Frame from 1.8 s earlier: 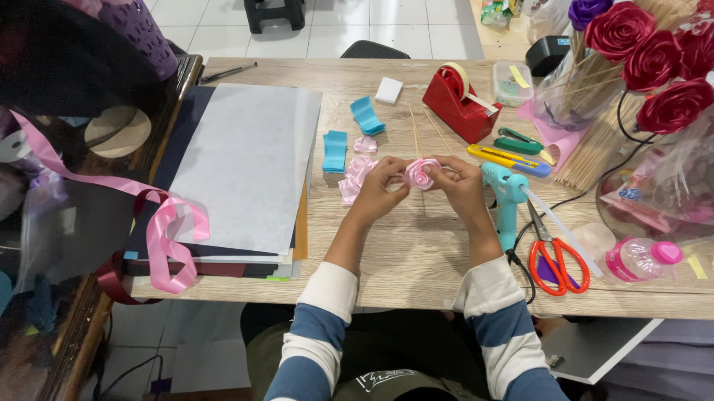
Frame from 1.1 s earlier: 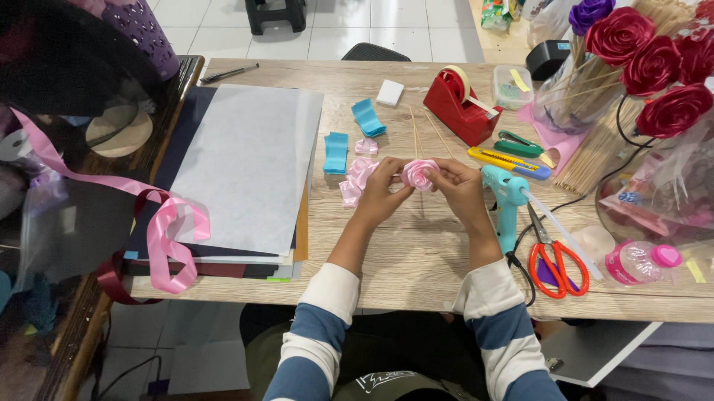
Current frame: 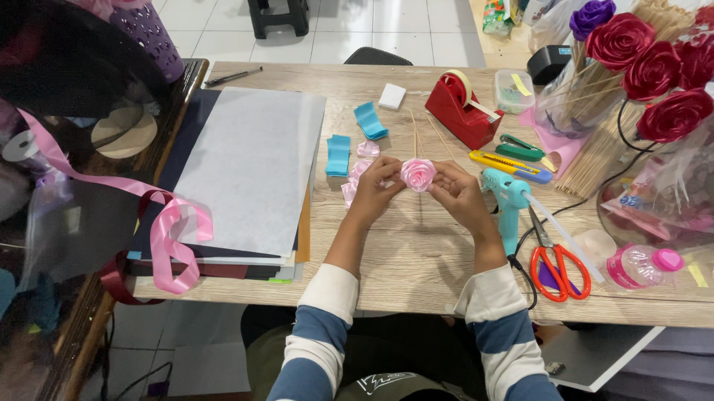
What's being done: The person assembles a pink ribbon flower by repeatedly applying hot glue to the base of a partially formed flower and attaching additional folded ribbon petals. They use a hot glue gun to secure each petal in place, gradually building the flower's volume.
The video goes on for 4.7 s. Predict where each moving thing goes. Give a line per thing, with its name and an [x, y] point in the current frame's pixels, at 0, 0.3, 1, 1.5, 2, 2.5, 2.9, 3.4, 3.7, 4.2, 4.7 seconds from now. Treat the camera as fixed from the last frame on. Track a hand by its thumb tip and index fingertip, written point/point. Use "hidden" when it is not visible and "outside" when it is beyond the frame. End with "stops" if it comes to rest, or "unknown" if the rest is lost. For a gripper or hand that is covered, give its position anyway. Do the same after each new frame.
pink ribbon rose on a wooden stick: [417, 174] [415, 179] [426, 176] [425, 174] [424, 171] [424, 170] [423, 171] [417, 177] [417, 185] stops
folded pink ribbon petal: [361, 169] [361, 169] [361, 169] [361, 169] [361, 169] [361, 169] [361, 169] [386, 173] [387, 174] [386, 159] [394, 172]
left hand: [412, 183]/[411, 166] [409, 184]/[411, 168] [417, 183]/[418, 172] [409, 174]/[413, 161] [412, 176]/[414, 157] [408, 178]/[412, 159] [418, 182]/[412, 150] [374, 170]/[379, 158] [380, 181]/[381, 161] [376, 163]/[384, 154] [385, 179]/[400, 169]
right hand: [425, 187]/[423, 162] [422, 185]/[423, 161] [425, 184]/[424, 164] [424, 182]/[426, 159] [426, 177]/[432, 158] [428, 174]/[432, 159] [426, 177]/[429, 162] [425, 181]/[429, 165] [427, 187]/[426, 170] [475, 197]/[471, 191] [485, 197]/[508, 205]

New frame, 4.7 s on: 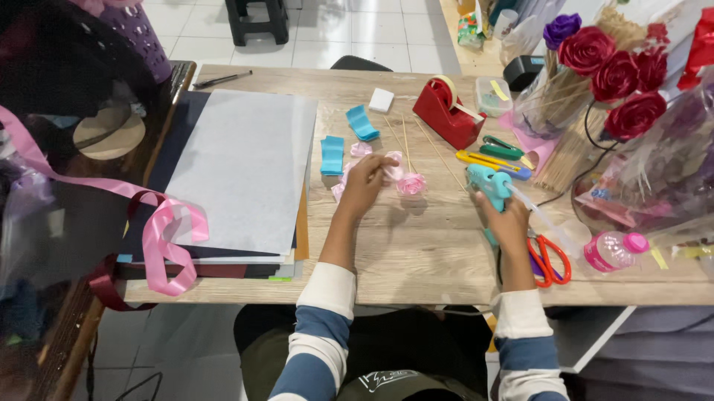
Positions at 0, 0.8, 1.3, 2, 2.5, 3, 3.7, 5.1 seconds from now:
pink ribbon rose on a wooden stick: [409, 184] [409, 184] [409, 184] [409, 184] [409, 184] [409, 184] [407, 177] [421, 163]
turquoise hot glue gun: [491, 187] [443, 182] [446, 178] [460, 171] [496, 170] [490, 179] stops
folded pink ribbon petal: [393, 165] [392, 158] [396, 160] [401, 166] [387, 157] [380, 154] [384, 155] [398, 158]
left hand: [382, 173]/[396, 164] [390, 165]/[380, 140] [392, 168]/[385, 144] [398, 173]/[394, 148] [384, 165]/[381, 149] [377, 160]/[380, 151] [382, 162]/[380, 151] [395, 165]/[390, 152]
right hand: [475, 189]/[495, 197] [432, 190]/[443, 199] [433, 188]/[450, 199] [443, 178]/[452, 192] [485, 169]/[500, 178] [540, 188]/[553, 188] [420, 177]/[411, 156] [423, 164]/[426, 155]

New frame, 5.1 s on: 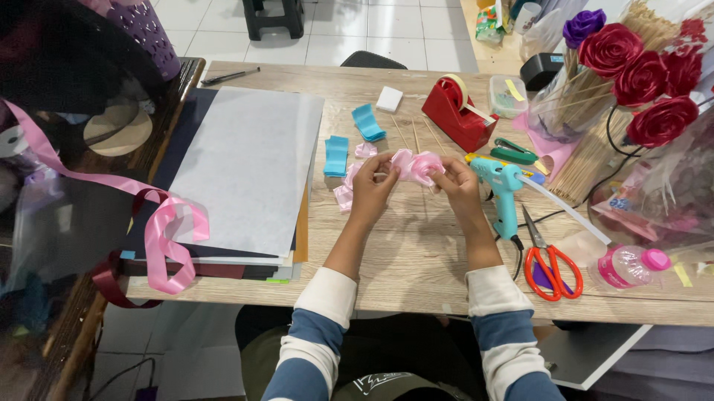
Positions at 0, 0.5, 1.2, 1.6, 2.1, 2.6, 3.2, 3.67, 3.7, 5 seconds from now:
pink ribbon rose on a wooden stick: [426, 168] [423, 170] [422, 175] [420, 177] [417, 177] [416, 179] [421, 176] [421, 174] [420, 174] [415, 191]
left hand: [400, 169]/[395, 155] [409, 176]/[407, 158] [408, 186]/[411, 163] [405, 193]/[415, 163] [414, 188]/[413, 163] [414, 184]/[414, 166] [413, 185]/[413, 150] [415, 178]/[416, 158] [416, 179]/[417, 159] [364, 161]/[364, 156]
right hand: [429, 169]/[432, 159] [426, 173]/[429, 164] [422, 176]/[428, 161] [422, 177]/[427, 165] [421, 178]/[424, 166] [419, 181]/[423, 170] [424, 178]/[432, 160] [420, 179]/[428, 158] [419, 179]/[428, 158] [495, 176]/[488, 179]

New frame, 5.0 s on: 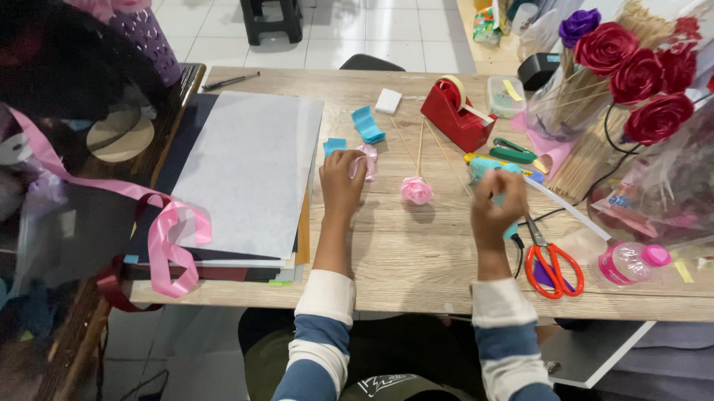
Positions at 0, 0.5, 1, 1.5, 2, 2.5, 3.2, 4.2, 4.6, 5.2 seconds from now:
pink ribbon rose on a wooden stick: [416, 190] [416, 190] [416, 190] [416, 190] [416, 190] [416, 190] [416, 190] [414, 191] [427, 168] [428, 168]
turquoise hot glue gun: [499, 180] [498, 178] [464, 198] [463, 199] [462, 200] [467, 196] [497, 183] [496, 189] stops
folded pink ribbon petal: [364, 166] [393, 167] [409, 165] [417, 166] [418, 167] [417, 169] [418, 172] [380, 155] [391, 156] [404, 165]
left hand: [365, 162]/[365, 158] [391, 166]/[386, 158] [405, 174]/[402, 154] [410, 175]/[408, 154] [411, 176]/[409, 156] [413, 176]/[412, 158] [408, 175]/[410, 160] [380, 162]/[374, 141] [393, 167]/[387, 144] [402, 174]/[397, 155]
right hand: [495, 175]/[488, 178] [480, 183]/[498, 194] [453, 212]/[466, 216] [449, 206]/[467, 218] [447, 208]/[467, 217] [453, 200]/[470, 215] [483, 183]/[496, 196] [414, 200]/[410, 174] [424, 175]/[437, 154] [423, 175]/[433, 155]

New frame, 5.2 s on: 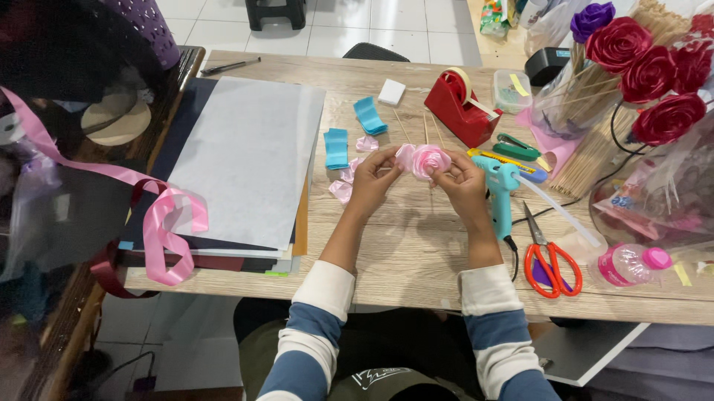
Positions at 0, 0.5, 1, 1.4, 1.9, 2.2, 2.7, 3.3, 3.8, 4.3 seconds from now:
pink ribbon rose on a wooden stick: [431, 162] [425, 164] [424, 167] stops
left hand: [404, 167]/[399, 147] [410, 170]/[407, 150] [410, 176]/[414, 153] [401, 172]/[415, 152] [414, 182]/[414, 152] [415, 178]/[415, 152] [420, 186]/[419, 158] [398, 157]/[411, 151] [404, 161]/[416, 157] [403, 161]/[417, 157]

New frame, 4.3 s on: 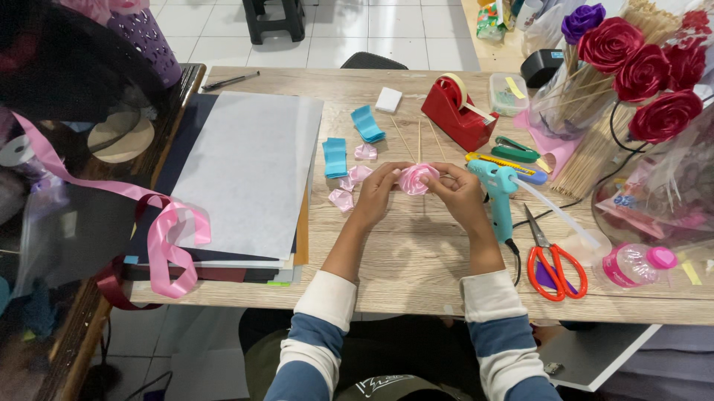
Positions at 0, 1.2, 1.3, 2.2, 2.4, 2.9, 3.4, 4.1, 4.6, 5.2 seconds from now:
left hand: [399, 169]/[413, 164] [377, 176]/[373, 169] [376, 175]/[377, 159] [396, 191]/[407, 162] [399, 188]/[412, 170] [399, 194]/[417, 172] [407, 199]/[413, 169] [415, 190]/[408, 168] [413, 191]/[409, 169] [415, 194]/[412, 173]
right hand: [422, 181]/[426, 166] [451, 163]/[447, 161] [456, 163]/[452, 161] [418, 197]/[423, 175] [421, 193]/[425, 172] [422, 190]/[424, 171] [422, 185]/[426, 168] [415, 188]/[419, 170] stops

